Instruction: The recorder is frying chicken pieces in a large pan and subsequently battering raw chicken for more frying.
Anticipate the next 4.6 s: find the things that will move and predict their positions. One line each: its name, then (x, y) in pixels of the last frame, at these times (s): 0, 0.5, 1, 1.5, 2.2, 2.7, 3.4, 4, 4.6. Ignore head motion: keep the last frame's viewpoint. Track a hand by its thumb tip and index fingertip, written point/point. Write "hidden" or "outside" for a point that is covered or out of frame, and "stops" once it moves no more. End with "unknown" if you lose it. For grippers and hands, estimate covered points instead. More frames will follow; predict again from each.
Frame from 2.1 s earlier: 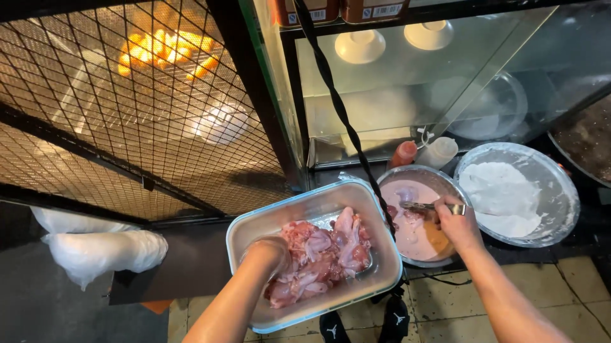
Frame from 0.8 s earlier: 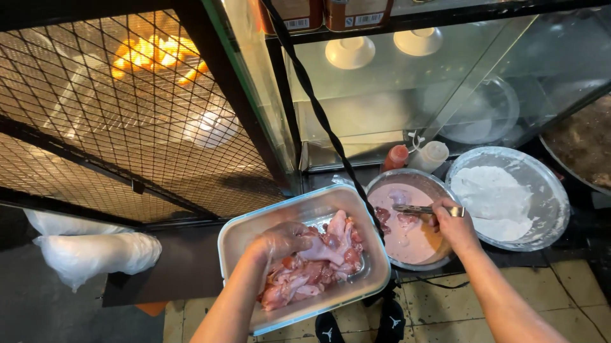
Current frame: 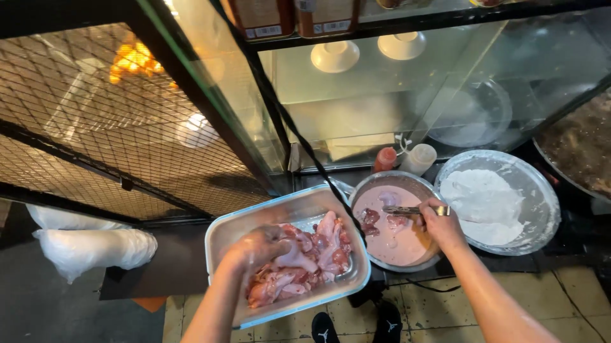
metal tongs: (415, 211) (418, 212) (442, 217) (434, 219) (430, 219) (432, 217) (423, 216) (437, 217) (405, 220)
raw chicken leg: (292, 256) (374, 251) (396, 233) (399, 241) stops
raw chicken leg: hidden hidden hidden hidden hidden (277, 237) (351, 241) (383, 228) (375, 216)
left hand: (290, 247)/(290, 243) (371, 246)/(370, 243) (406, 227)/(403, 229) (378, 240)/(374, 247) (300, 235)/(298, 235) (290, 248)/(288, 221) (358, 233)/(369, 237) (389, 227)/(380, 232) (261, 255)/(260, 253)
right hand: (422, 206)/(418, 214) (425, 214)/(422, 211) (449, 216)/(446, 221) (441, 214)/(439, 220) (432, 221)/(431, 218) (438, 222)/(434, 217) (425, 215)/(425, 213) (444, 218)/(439, 222) (410, 217)/(409, 220)

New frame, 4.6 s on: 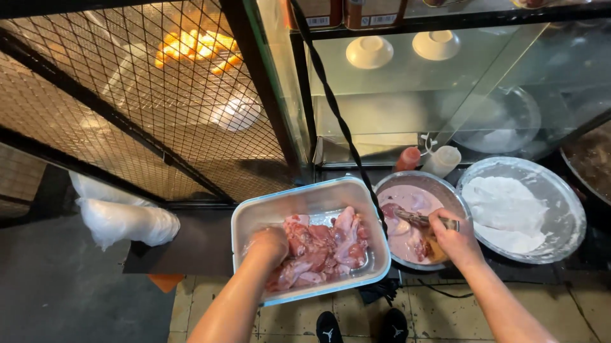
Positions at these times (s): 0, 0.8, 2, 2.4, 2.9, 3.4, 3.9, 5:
metal tongs: (426, 220) (427, 222) (426, 221) (429, 222) (428, 220) (426, 218) (452, 212) (440, 218)
raw chicken leg: hidden hidden hidden hidden (274, 245) (315, 248) (414, 230) (408, 226)
left hand: (280, 246)/(278, 244) (278, 255)/(277, 249) (302, 226)/(305, 216) (286, 249)/(285, 247) (282, 248)/(277, 242) (310, 231)/(322, 231) (422, 224)/(416, 217) (298, 238)/(295, 234)
right hand: (432, 218)/(430, 221) (432, 222)/(431, 228) (432, 220)/(430, 227) (433, 221)/(431, 228) (434, 220)/(431, 225) (433, 215)/(431, 224) (457, 211)/(454, 217) (448, 217)/(443, 223)

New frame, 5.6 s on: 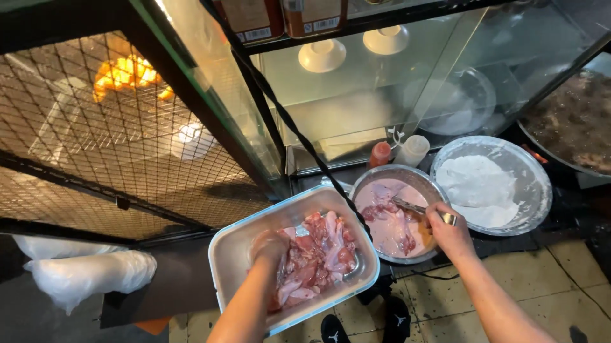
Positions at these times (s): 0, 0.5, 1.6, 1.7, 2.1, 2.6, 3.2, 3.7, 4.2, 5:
metal tongs: (423, 211) (421, 211) (421, 208) (420, 206) (420, 209) (444, 208) (429, 208) stops
raw chicken leg: hidden (332, 255) (320, 249) (323, 252) (400, 253) (408, 222) stops
left hand: (282, 255)/(279, 248) (353, 262)/(336, 217) (312, 253)/(319, 225) (313, 258)/(323, 225) (395, 258)/(407, 231) (407, 244)/(412, 238) (293, 282)/(289, 272) (268, 295)/(271, 285) (278, 257)/(273, 248) (327, 226)/(328, 216)
right hand: (429, 210)/(425, 215) (428, 211)/(425, 217) (426, 207)/(422, 214) (425, 207)/(422, 214) (428, 206)/(425, 213) (452, 206)/(448, 213) (433, 205)/(430, 210) (437, 205)/(434, 210) (436, 206)/(433, 211) (432, 206)/(429, 211)

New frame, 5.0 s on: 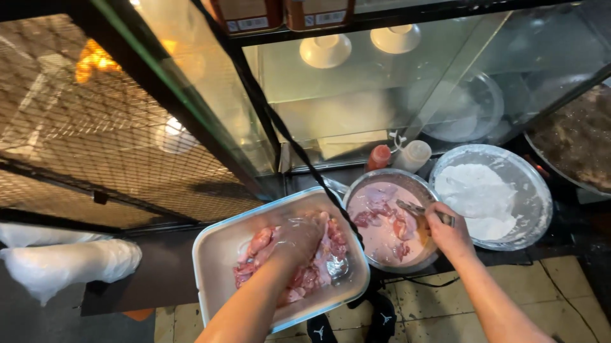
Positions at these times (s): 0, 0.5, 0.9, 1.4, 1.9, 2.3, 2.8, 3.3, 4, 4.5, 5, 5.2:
raw chicken leg: (327, 238) (327, 238) (327, 238) (323, 235) (313, 225) (335, 247) (394, 224) (388, 231) stops
raw chicken leg: hidden hidden hidden hidden hidden hidden hidden hidden (273, 238) (280, 242) (306, 243) (312, 244)
left hand: (320, 228)/(321, 217) (295, 249)/(290, 239) (292, 248)/(288, 236) (335, 233)/(327, 224) (321, 231)/(319, 229) (334, 256)/(338, 251) (405, 238)/(407, 222) (265, 239)/(254, 243) (280, 226)/(271, 231) (279, 245)/(292, 230) (320, 255)/(307, 221) (316, 250)/(309, 225)

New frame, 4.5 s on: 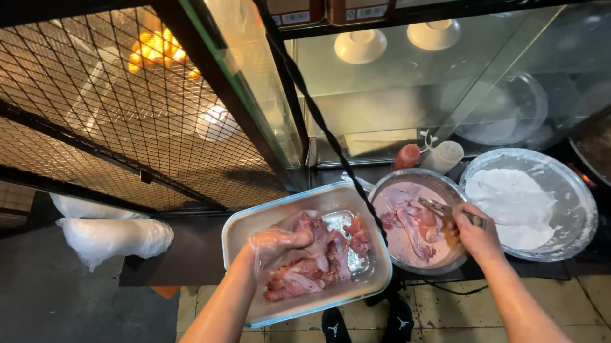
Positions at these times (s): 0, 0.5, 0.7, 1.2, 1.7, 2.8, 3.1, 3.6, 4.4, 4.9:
raw chicken leg: (307, 232) (332, 234) (338, 236) (333, 244) (407, 242) (412, 229) stops
left hand: (307, 234)/(320, 222) (346, 247)/(334, 214) (343, 242)/(336, 218) (341, 238)/(327, 216) (408, 225)/(404, 219) (369, 237)/(371, 240) (286, 265)/(280, 260) (301, 264)/(295, 261) (314, 248)/(316, 244) (313, 260)/(312, 259)

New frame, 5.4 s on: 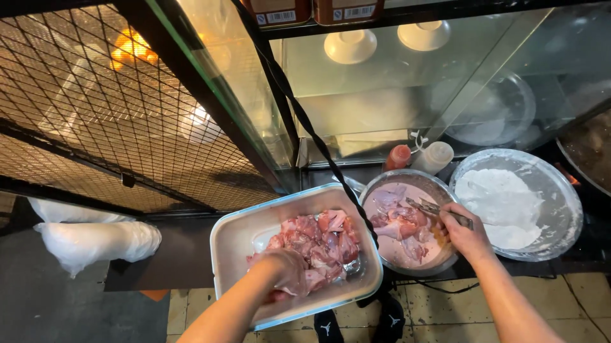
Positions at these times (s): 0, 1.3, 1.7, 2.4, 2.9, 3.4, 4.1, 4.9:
raw chicken leg: (291, 276) (294, 241) (279, 236) (292, 241) (354, 253) (414, 255) (409, 235) (405, 232)
left hand: (310, 273)/(298, 272) (297, 248)/(307, 229) (276, 233)/(283, 232) (294, 234)/(293, 231) (363, 267)/(358, 234) (420, 269)/(418, 238) (416, 243)/(414, 224) (406, 230)/(406, 221)

